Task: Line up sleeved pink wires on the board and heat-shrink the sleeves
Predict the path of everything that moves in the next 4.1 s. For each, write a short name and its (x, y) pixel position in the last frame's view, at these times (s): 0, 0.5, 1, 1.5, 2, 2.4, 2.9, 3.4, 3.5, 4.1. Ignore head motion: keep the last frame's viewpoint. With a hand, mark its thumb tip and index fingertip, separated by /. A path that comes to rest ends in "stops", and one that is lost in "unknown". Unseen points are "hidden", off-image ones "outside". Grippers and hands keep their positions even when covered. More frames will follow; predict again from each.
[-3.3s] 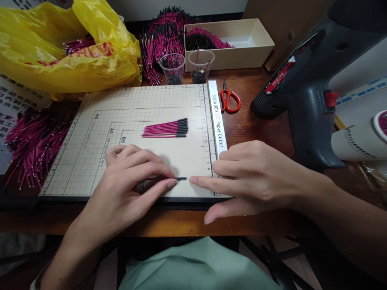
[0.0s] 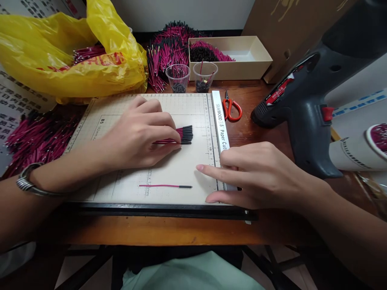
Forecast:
pink wire with black sleeve: (171, 143) (181, 150) (182, 169) (181, 170) (183, 171) (183, 175) stops
left hand: (181, 142)/(177, 146) (179, 146)/(174, 152) (181, 166)/(175, 172) (180, 170)/(173, 174) (182, 171)/(176, 173) (181, 173)/(176, 178) (181, 173)/(174, 179) stops
right hand: (207, 198)/(200, 170) (209, 201)/(199, 166) (210, 217)/(196, 170) (210, 217)/(195, 173) (210, 217)/(194, 173) (211, 216)/(196, 173) (210, 215)/(195, 173) (210, 219)/(196, 177) stops

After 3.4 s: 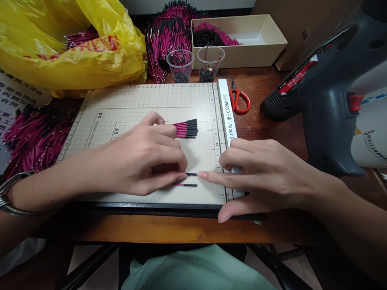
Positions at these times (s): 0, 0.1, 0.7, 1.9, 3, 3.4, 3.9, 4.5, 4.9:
pink wire with black sleeve: (187, 174) (188, 174) (187, 174) (174, 174) stops
pink wire with black sleeve: hidden hidden hidden (172, 135) (184, 149) (189, 148) (190, 156) (145, 84) hidden
left hand: (184, 170)/(177, 178) (184, 169)/(177, 178) (185, 169)/(178, 179) (182, 135)/(180, 138) (186, 145)/(182, 149) (192, 145)/(189, 150) (199, 158)/(195, 158) (153, 75)/(153, 90) (79, 19)/(81, 35)
right hand: (219, 221)/(202, 175) (219, 221)/(202, 175) (217, 221)/(200, 176) (215, 191)/(206, 151) (210, 155)/(207, 150) (204, 160)/(204, 154) (211, 161)/(211, 172) (224, 147)/(213, 156) (228, 147)/(218, 159)

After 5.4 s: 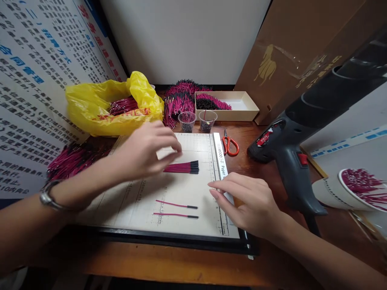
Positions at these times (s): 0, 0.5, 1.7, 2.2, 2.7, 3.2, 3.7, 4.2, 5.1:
pink wire with black sleeve: hidden (180, 172) (188, 195) (189, 197) (189, 197) (189, 198) (189, 198) (189, 199) (176, 196)
left hand: (179, 150)/(176, 153) (187, 169)/(186, 173) (189, 195)/(182, 196) (188, 195)/(183, 200) (188, 197)/(183, 200) (189, 198)/(184, 201) (189, 199)/(184, 202) (188, 199)/(184, 202) (184, 170)/(181, 174)
right hand: (214, 187)/(209, 189) (210, 191)/(206, 188) (213, 247)/(202, 200) (212, 247)/(200, 201) (212, 248)/(199, 201) (213, 250)/(201, 201) (212, 247)/(201, 201) (212, 249)/(202, 202) (210, 216)/(205, 183)

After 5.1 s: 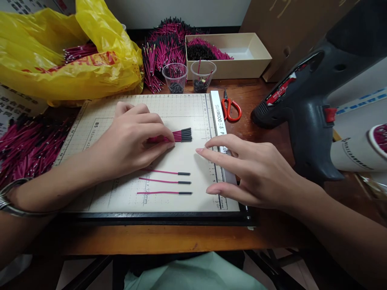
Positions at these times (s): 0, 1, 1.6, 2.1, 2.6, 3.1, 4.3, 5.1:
pink wire with black sleeve: (167, 141) (179, 158) (181, 161) (181, 161) (181, 165) (181, 166) (168, 166) (168, 166)
pink wire with black sleeve: hidden (177, 141) (177, 141) (177, 141) (177, 141) (177, 141) (180, 151) (179, 154)
left hand: (172, 140)/(171, 146) (176, 156)/(173, 161) (180, 160)/(175, 163) (180, 160)/(175, 163) (178, 165)/(176, 169) (180, 166)/(174, 170) (178, 150)/(174, 153) (176, 152)/(173, 157)
right hand: (206, 192)/(200, 153) (207, 216)/(197, 169) (208, 227)/(197, 172) (206, 228)/(195, 173) (205, 213)/(198, 170) (205, 220)/(198, 172) (203, 204)/(197, 159) (205, 233)/(195, 165)

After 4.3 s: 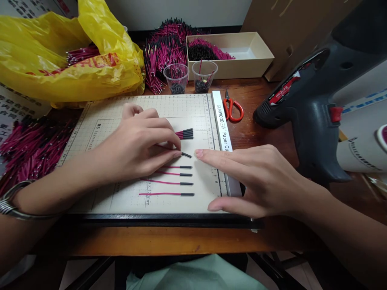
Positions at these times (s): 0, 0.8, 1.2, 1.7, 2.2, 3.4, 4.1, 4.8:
pink wire with black sleeve: (181, 152) (181, 155) (182, 155) (182, 157) (182, 160) (167, 159) stops
left hand: (180, 151)/(175, 154) (178, 153)/(174, 158) (179, 153)/(175, 159) (178, 156)/(176, 161) (178, 159)/(175, 164) (179, 138)/(176, 146) (180, 144)/(176, 151) (180, 145)/(176, 152)
right hand: (205, 206)/(199, 160) (208, 236)/(197, 166) (206, 235)/(197, 167) (211, 229)/(198, 165) (209, 230)/(199, 163) unknown

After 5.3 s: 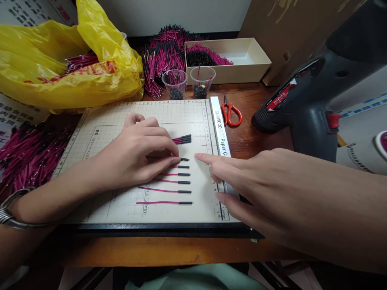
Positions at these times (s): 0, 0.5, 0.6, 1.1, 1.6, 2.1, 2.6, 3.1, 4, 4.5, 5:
pink wire with black sleeve: (181, 159) (169, 158) stops
pink wire with black sleeve: hidden (168, 143) (169, 142) (169, 141) (179, 148) (180, 151) (179, 151) (179, 150) (168, 151) stops
left hand: (178, 157)/(173, 161) (176, 143)/(172, 148) (174, 139)/(173, 146) (175, 139)/(174, 144) (178, 144)/(175, 150) (178, 149)/(174, 153) (178, 150)/(173, 155) (177, 147)/(174, 154) (176, 141)/(171, 146) (179, 130)/(173, 135) (178, 132)/(173, 139)

